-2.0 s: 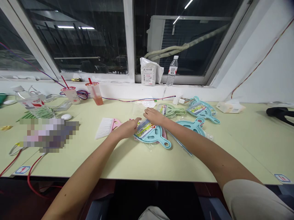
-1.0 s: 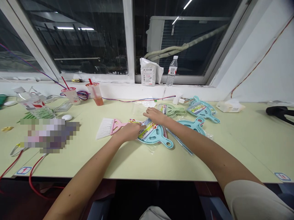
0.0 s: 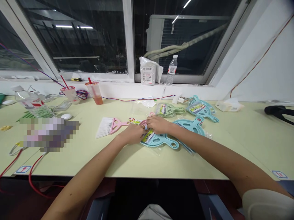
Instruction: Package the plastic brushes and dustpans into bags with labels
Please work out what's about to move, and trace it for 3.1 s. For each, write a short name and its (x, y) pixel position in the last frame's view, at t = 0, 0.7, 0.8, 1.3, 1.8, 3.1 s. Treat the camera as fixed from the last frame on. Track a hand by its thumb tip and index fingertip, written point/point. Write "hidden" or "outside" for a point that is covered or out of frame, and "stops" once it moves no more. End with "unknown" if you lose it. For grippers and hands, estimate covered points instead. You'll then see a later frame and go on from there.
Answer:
left hand: (142, 135)/(145, 136) (145, 138)/(143, 138) (145, 138)/(144, 138) (144, 137)/(145, 137) (137, 142)/(142, 144) (138, 115)/(140, 118)
right hand: (153, 128)/(150, 130) (153, 128)/(152, 129) (154, 126)/(153, 127) (153, 121)/(151, 120) (154, 123)/(149, 120) (174, 142)/(169, 136)

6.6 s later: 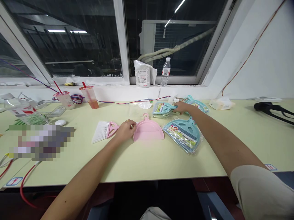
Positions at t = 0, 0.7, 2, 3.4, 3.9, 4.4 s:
pink dustpan: (148, 130) (148, 130) (152, 136) (147, 140) (149, 143) (148, 138)
pink brush with white bristles: (106, 130) (106, 130) (142, 140) (147, 138) (148, 141) (148, 137)
left hand: (135, 126)/(137, 126) (135, 126)/(137, 126) (142, 118)/(138, 119) (146, 127)/(141, 130) (134, 120)/(135, 121) (130, 125)/(127, 120)
right hand: (170, 113)/(174, 108) (175, 108)/(173, 99) (153, 128)/(149, 124) (149, 127)/(150, 129) (149, 132)/(152, 132) (152, 128)/(156, 131)

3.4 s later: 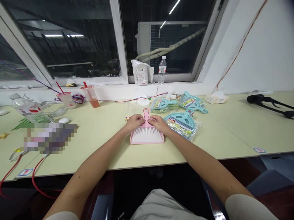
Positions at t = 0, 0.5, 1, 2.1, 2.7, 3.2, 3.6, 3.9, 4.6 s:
colorful paper label: (128, 119) (128, 119) (134, 121) (148, 135) (148, 135) (148, 135) (147, 135) (145, 136) (147, 139)
left hand: (145, 120)/(141, 123) (134, 115)/(135, 117) (130, 121)/(127, 117) (142, 130)/(142, 130) (143, 130)/(140, 129) (142, 134)/(143, 131) (136, 119)/(136, 120) (128, 115)/(128, 112) (124, 117)/(128, 115)
right hand: (148, 120)/(150, 122) (149, 125)/(151, 125) (151, 122)/(155, 124) (151, 116)/(151, 122) (150, 118)/(151, 123) (150, 123)/(149, 124) (149, 123)/(148, 124) (148, 125)/(146, 123) (151, 126)/(147, 123)

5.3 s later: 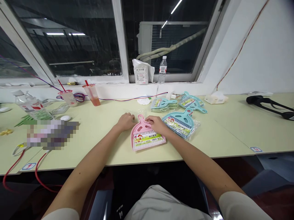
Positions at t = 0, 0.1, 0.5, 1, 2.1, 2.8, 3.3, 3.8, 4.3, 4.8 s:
colorful paper label: (148, 139) (148, 139) (148, 141) (149, 143) (148, 141) (148, 138) (148, 138) (149, 135) (147, 136) (148, 133)
left hand: (137, 123)/(134, 120) (138, 123)/(136, 122) (136, 125)/(134, 126) (138, 120)/(136, 123) (140, 122)/(142, 124) (135, 132)/(137, 121) (133, 129)/(135, 119) (135, 128)/(137, 120) (137, 121)/(137, 122) (137, 122)/(137, 122)

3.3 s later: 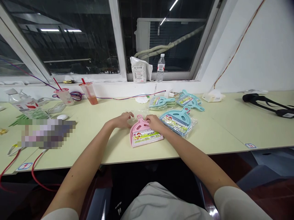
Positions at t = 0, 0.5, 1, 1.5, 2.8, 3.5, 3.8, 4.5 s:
pink dustpan: (145, 133) (146, 130) (145, 130) (144, 128) (143, 128) (138, 128) (137, 127) (137, 124)
pink brush with white bristles: (143, 127) (144, 125) (142, 125) (143, 124) (142, 124) (139, 123) (138, 123) (138, 121)
colorful paper label: (147, 136) (147, 134) (146, 134) (146, 132) (143, 133) (138, 132) (136, 132) (135, 129)
left hand: (132, 128)/(134, 118) (134, 127)/(135, 119) (135, 120)/(135, 121) (135, 120)/(135, 121) (135, 123)/(134, 114) (131, 122)/(131, 117) (131, 121)/(130, 116) (132, 117)/(132, 116)
right hand: (149, 123)/(145, 122) (148, 122)/(147, 120) (149, 121)/(147, 118) (149, 121)/(148, 117) (147, 119)/(149, 112) (147, 120)/(149, 109) (145, 121)/(150, 109) (149, 117)/(149, 114)

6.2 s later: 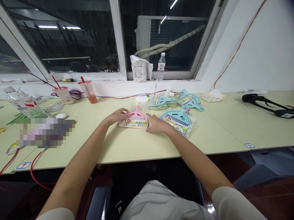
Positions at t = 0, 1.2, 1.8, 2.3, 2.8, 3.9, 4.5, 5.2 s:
left hand: (130, 118)/(129, 112) (124, 129)/(130, 117) (130, 123)/(130, 116) (130, 121)/(130, 115) (125, 129)/(129, 115) (125, 120)/(124, 122) (126, 119)/(124, 115) (128, 117)/(126, 121)

